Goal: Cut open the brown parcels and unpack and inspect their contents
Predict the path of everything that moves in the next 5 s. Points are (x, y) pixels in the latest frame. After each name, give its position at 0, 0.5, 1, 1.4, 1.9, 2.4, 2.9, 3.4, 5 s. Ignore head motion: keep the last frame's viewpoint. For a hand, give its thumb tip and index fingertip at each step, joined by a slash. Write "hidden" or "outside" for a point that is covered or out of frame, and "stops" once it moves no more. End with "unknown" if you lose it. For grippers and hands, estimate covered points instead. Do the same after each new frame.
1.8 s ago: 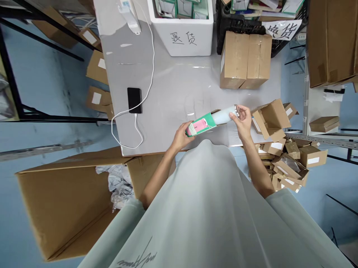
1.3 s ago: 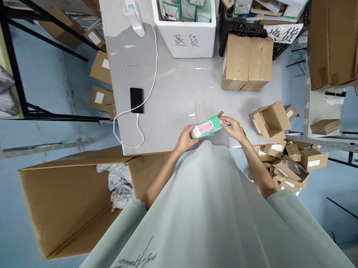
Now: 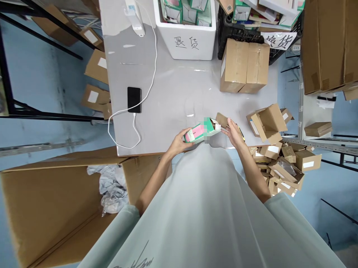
green and pink product box: (201, 131) (204, 131) (204, 129) (203, 128) (208, 127) (211, 123) (204, 125) (207, 127) outside
left hand: (195, 143)/(193, 129) (194, 143)/(196, 128) (196, 142)/(195, 127) (196, 141)/(196, 126) (199, 142)/(198, 125) (202, 134)/(204, 123) (191, 134)/(199, 134) (199, 134)/(198, 128) (275, 5)/outside
right hand: (228, 118)/(222, 121) (219, 122)/(221, 124) (220, 123)/(220, 123) (217, 122)/(218, 123) (219, 120)/(219, 110) (216, 112)/(218, 107) (215, 113)/(214, 107) (216, 115)/(222, 110) (291, 8)/(283, 13)

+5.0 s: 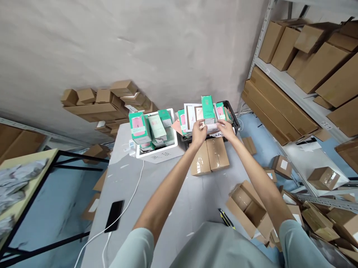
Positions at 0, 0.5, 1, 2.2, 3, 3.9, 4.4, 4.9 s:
opened empty cardboard box: (250, 208) (250, 208) (252, 208) (247, 224) outside outside hidden hidden
left hand: (208, 127)/(206, 122) (220, 191)/(219, 187) (239, 203)/(238, 194) unknown
right hand: (217, 126)/(217, 125) (274, 203)/(274, 196) (272, 225)/(265, 216) (258, 234)/(259, 221) outside outside (315, 249)/(304, 238) (230, 215)/(232, 208)

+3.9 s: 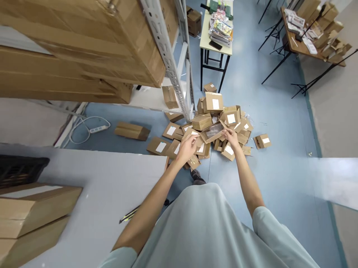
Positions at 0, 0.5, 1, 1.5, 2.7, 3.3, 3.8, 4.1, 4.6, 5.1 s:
taped brown parcel: (34, 205) (34, 205) (34, 205) (34, 205) (17, 207) (85, 240) outside outside outside outside
taped brown parcel: (25, 242) (25, 242) (25, 242) (25, 242) (25, 242) (25, 242) (25, 242) (25, 242) (25, 242) outside
left hand: (195, 142)/(199, 137) (119, 203)/(124, 209) outside outside outside outside outside outside outside outside
right hand: (223, 128)/(223, 128) (161, 161)/(167, 158) (60, 257)/(83, 234) (18, 248)/(17, 231) (42, 232)/(39, 208) (106, 262)/(92, 248) outside outside outside outside/(21, 259)

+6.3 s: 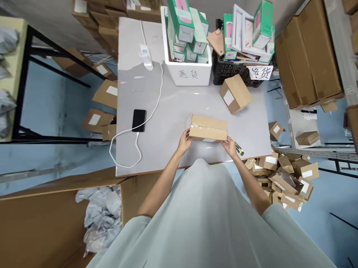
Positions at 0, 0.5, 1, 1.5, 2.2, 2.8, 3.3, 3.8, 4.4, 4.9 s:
taped brown parcel: (208, 129) (230, 111) (232, 102) (204, 124) (194, 134) (194, 134) (199, 141) (199, 137) (199, 137) (201, 134)
taped brown parcel: (235, 94) (235, 94) (246, 89) stops
left hand: (194, 137)/(192, 128) (221, 116)/(218, 113) (223, 110)/(221, 105) (190, 130)/(186, 125) (179, 139)/(178, 137) (183, 151)/(181, 144) (180, 144)/(180, 143) (178, 139)/(182, 139) (189, 150)/(185, 140) (186, 142)/(184, 137)
right hand: (220, 140)/(220, 138) (243, 115)/(240, 118) (246, 106)/(243, 106) (219, 130)/(217, 129) (208, 132)/(209, 132) (211, 141)/(210, 136) (213, 137)/(216, 133) (218, 131)/(217, 131) (212, 145)/(212, 137) unknown

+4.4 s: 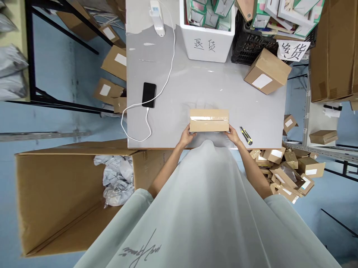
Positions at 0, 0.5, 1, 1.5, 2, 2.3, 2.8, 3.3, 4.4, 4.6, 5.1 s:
taped brown parcel: (209, 121) (212, 118) (210, 118) (210, 121) (209, 121) (209, 120) (209, 118) (209, 118) (211, 119) (223, 120) (232, 121)
left hand: (197, 133)/(193, 122) (195, 123)/(194, 119) (199, 134)/(195, 123) (193, 123)/(191, 120) (191, 118)/(189, 118) (188, 117)/(186, 121) (187, 118)/(187, 122) (187, 114)/(194, 118) (206, 119)/(200, 116) (213, 119)/(211, 118) (216, 119)/(213, 121)

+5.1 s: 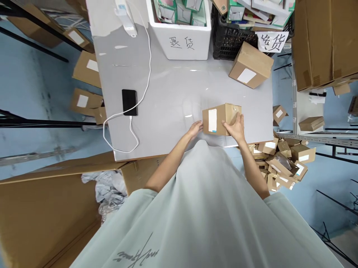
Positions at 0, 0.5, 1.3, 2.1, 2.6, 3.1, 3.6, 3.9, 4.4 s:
taped brown parcel: (221, 120) (194, 122) (205, 120) (202, 121) (191, 122) (190, 120) (202, 120) stops
yellow and black utility knife: (237, 134) (237, 134) (237, 134) (237, 134) (237, 134) (237, 134) (237, 134) (235, 129) (219, 117)
left hand: (204, 120)/(203, 122) (178, 129)/(176, 123) (186, 127)/(185, 123) (195, 132)/(191, 124) (193, 121)/(167, 108) (179, 124)/(169, 107) (190, 128)/(184, 118) stops
right hand: (222, 122)/(236, 111) (209, 121)/(208, 116) (223, 119)/(223, 119) (213, 124)/(213, 121) (208, 123)/(209, 121) (211, 116)/(211, 118) (228, 124)/(227, 126) (236, 135)/(237, 131) (224, 119)/(224, 113)

